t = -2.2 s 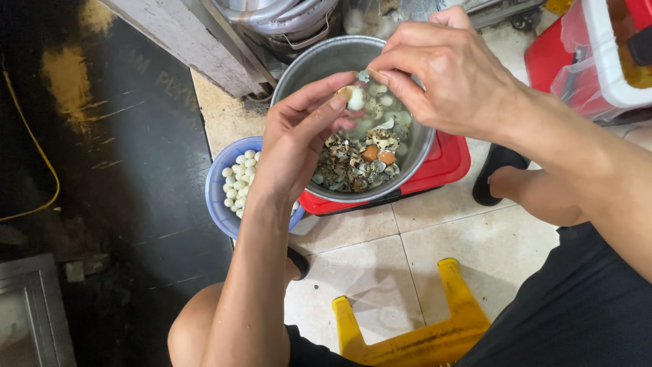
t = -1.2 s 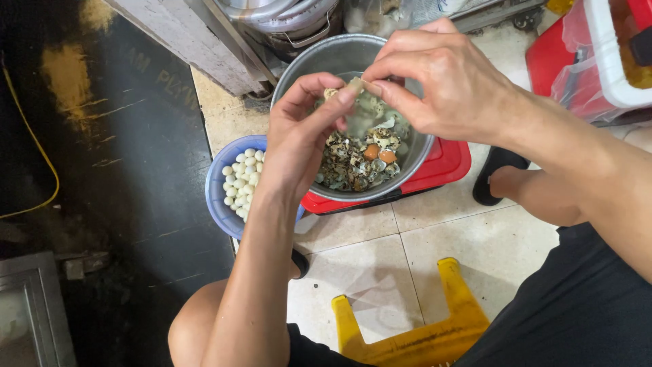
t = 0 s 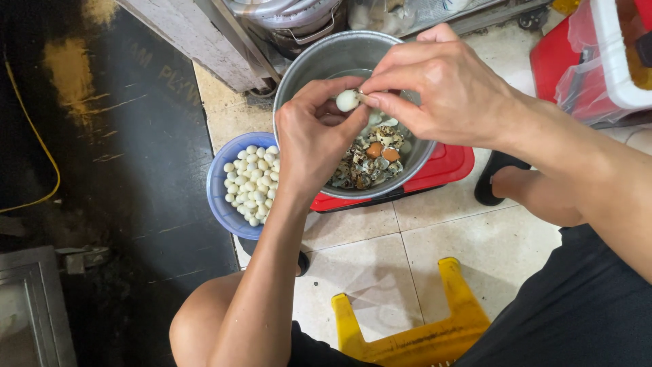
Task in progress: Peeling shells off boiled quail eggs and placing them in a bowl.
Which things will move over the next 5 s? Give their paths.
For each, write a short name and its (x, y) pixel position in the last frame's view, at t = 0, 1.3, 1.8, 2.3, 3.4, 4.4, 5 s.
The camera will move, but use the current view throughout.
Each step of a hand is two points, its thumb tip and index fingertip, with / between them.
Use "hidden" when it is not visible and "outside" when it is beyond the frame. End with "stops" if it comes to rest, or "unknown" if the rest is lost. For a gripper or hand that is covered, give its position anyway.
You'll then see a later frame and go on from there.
quail egg: (347, 100) (347, 96) (347, 98) (336, 91) (323, 108) hidden hidden
left hand: (368, 104)/(359, 79) (364, 103)/(352, 76) (364, 101)/(358, 78) (354, 99)/(343, 61) (332, 95)/(336, 91) (256, 179)/(251, 168) (254, 186)/(253, 185)
right hand: (375, 107)/(368, 96) (377, 102)/(371, 90) (379, 96)/(375, 89) (386, 69)/(394, 66) (394, 78)/(387, 54) (378, 145)/(359, 141) (348, 133)/(344, 132)

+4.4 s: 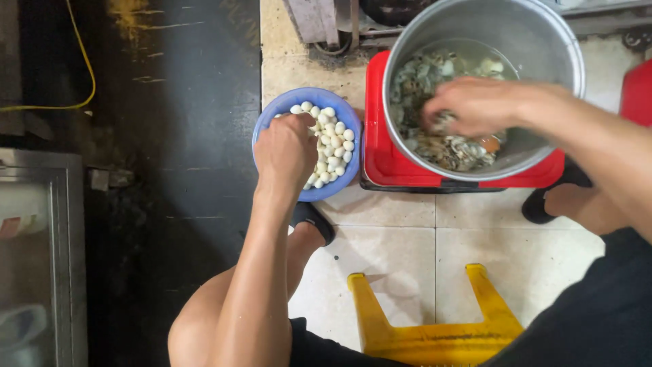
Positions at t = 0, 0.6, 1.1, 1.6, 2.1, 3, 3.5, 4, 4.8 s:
quail egg: hidden hidden (437, 82) (500, 50) (481, 51) (485, 65) (495, 57) stops
left hand: (315, 137)/(311, 123) (306, 144)/(305, 143) (429, 63)/(417, 52) (475, 45)/(490, 30) (459, 39)/(477, 31) (475, 46)/(487, 45) (478, 49)/(488, 34) (486, 66)/(494, 41) (481, 59)/(485, 38)
right hand: (452, 131)/(430, 121) (422, 110)/(416, 107) (447, 103)/(443, 75) (526, 52)/(535, 29) (538, 53)/(532, 37) (542, 50)/(549, 45) (530, 67)/(532, 55) (545, 54)/(545, 45) (531, 69)/(527, 54)

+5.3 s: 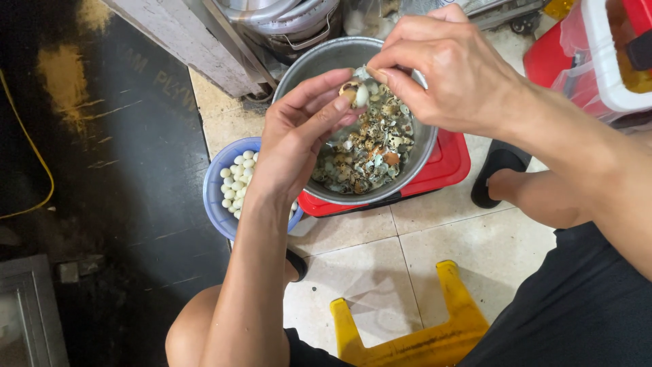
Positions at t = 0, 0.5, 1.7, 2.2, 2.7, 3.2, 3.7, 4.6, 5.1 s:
quail egg: (354, 95) (348, 92) (336, 97) (342, 97) (345, 103) (337, 91) (326, 88) (334, 98) (338, 104)
left hand: (343, 103)/(347, 74) (337, 94)/(341, 75) (323, 82)/(342, 76) (361, 102)/(350, 73) (362, 105)/(355, 86) (354, 103)/(338, 62) (342, 101)/(332, 62) (353, 103)/(343, 81) (357, 104)/(345, 89)
right hand: (382, 77)/(383, 74) (373, 97)/(365, 84) (378, 87)/(379, 78) (370, 102)/(365, 91) (373, 104)/(365, 95) (378, 80)/(374, 72) (384, 69)/(385, 60) (363, 106)/(358, 88) (369, 107)/(363, 99)

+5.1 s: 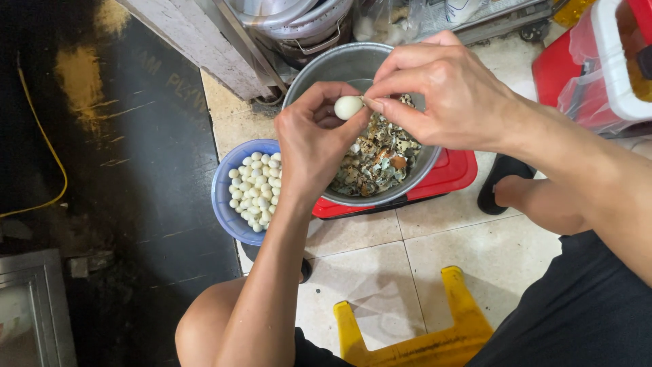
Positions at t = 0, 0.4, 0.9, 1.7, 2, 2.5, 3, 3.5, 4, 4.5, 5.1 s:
quail egg: (348, 107) (342, 98) (347, 99) (352, 99) (348, 101) (341, 106) (342, 141) (315, 134) (285, 127) hidden hidden
quail egg: hidden hidden hidden hidden hidden hidden hidden hidden hidden (348, 145) (367, 106)
left hand: (367, 108)/(356, 93) (360, 103)/(351, 78) (340, 93)/(343, 66) (341, 88)/(357, 79) (334, 87)/(352, 86) (330, 92)/(349, 92) (343, 146)/(346, 125) (344, 127)/(344, 134) (299, 123)/(291, 115) (266, 128)/(258, 120) (350, 94)/(367, 89)
right hand: (379, 111)/(374, 103) (390, 90)/(389, 81) (377, 103)/(376, 88) (385, 101)/(376, 90) (389, 94)/(381, 82) (395, 75)/(392, 66) (394, 99)/(390, 84) (384, 142)/(378, 129) (364, 157)/(365, 155) (349, 153)/(353, 142) (374, 111)/(375, 93)

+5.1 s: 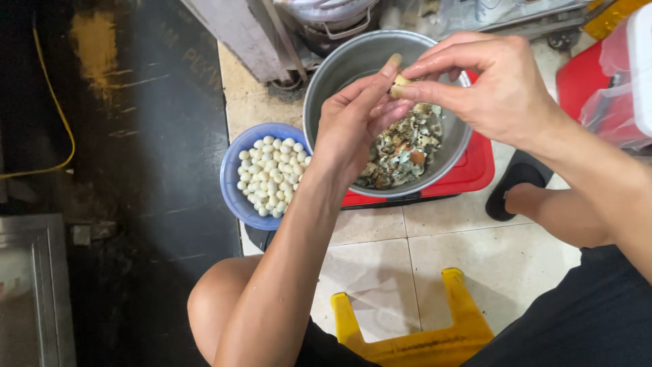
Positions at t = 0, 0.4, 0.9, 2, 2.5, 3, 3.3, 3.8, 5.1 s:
left hand: (383, 74)/(399, 71) (391, 71)/(408, 77) (384, 64)/(396, 77) (384, 74)/(392, 60) (390, 78)/(396, 65) (387, 76)/(392, 61) (391, 81)/(392, 65) (392, 90)/(396, 62) (414, 98)/(407, 67)
right hand: (410, 91)/(413, 73) (419, 74)/(422, 66) (422, 84)/(412, 72) (425, 89)/(421, 79) (432, 84)/(427, 76) (429, 85)/(425, 73) (429, 88)/(423, 76) (441, 72)/(436, 66) (434, 81)/(430, 75)

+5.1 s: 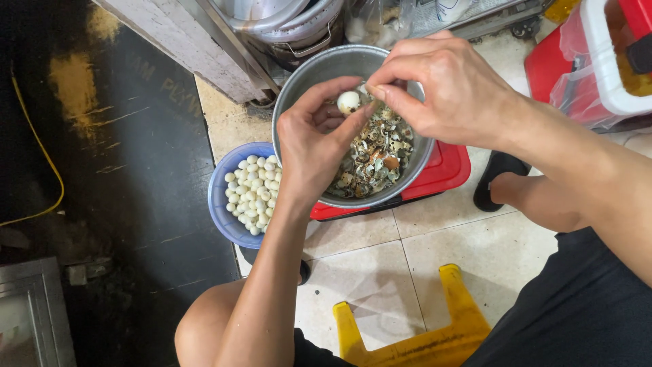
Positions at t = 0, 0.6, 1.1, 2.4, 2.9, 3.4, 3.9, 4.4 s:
left hand: (367, 112)/(357, 82) (364, 107)/(353, 86) (364, 110)/(349, 77) (359, 107)/(346, 79) (355, 108)/(346, 75) (353, 104)/(346, 85) (360, 109)/(352, 90) (359, 115)/(351, 87)
right hand: (382, 95)/(377, 89) (374, 106)/(368, 96) (375, 95)/(375, 88) (368, 99)/(366, 84) (383, 80)/(385, 73) (367, 104)/(361, 84) (372, 107)/(371, 97) (376, 87)/(378, 81)

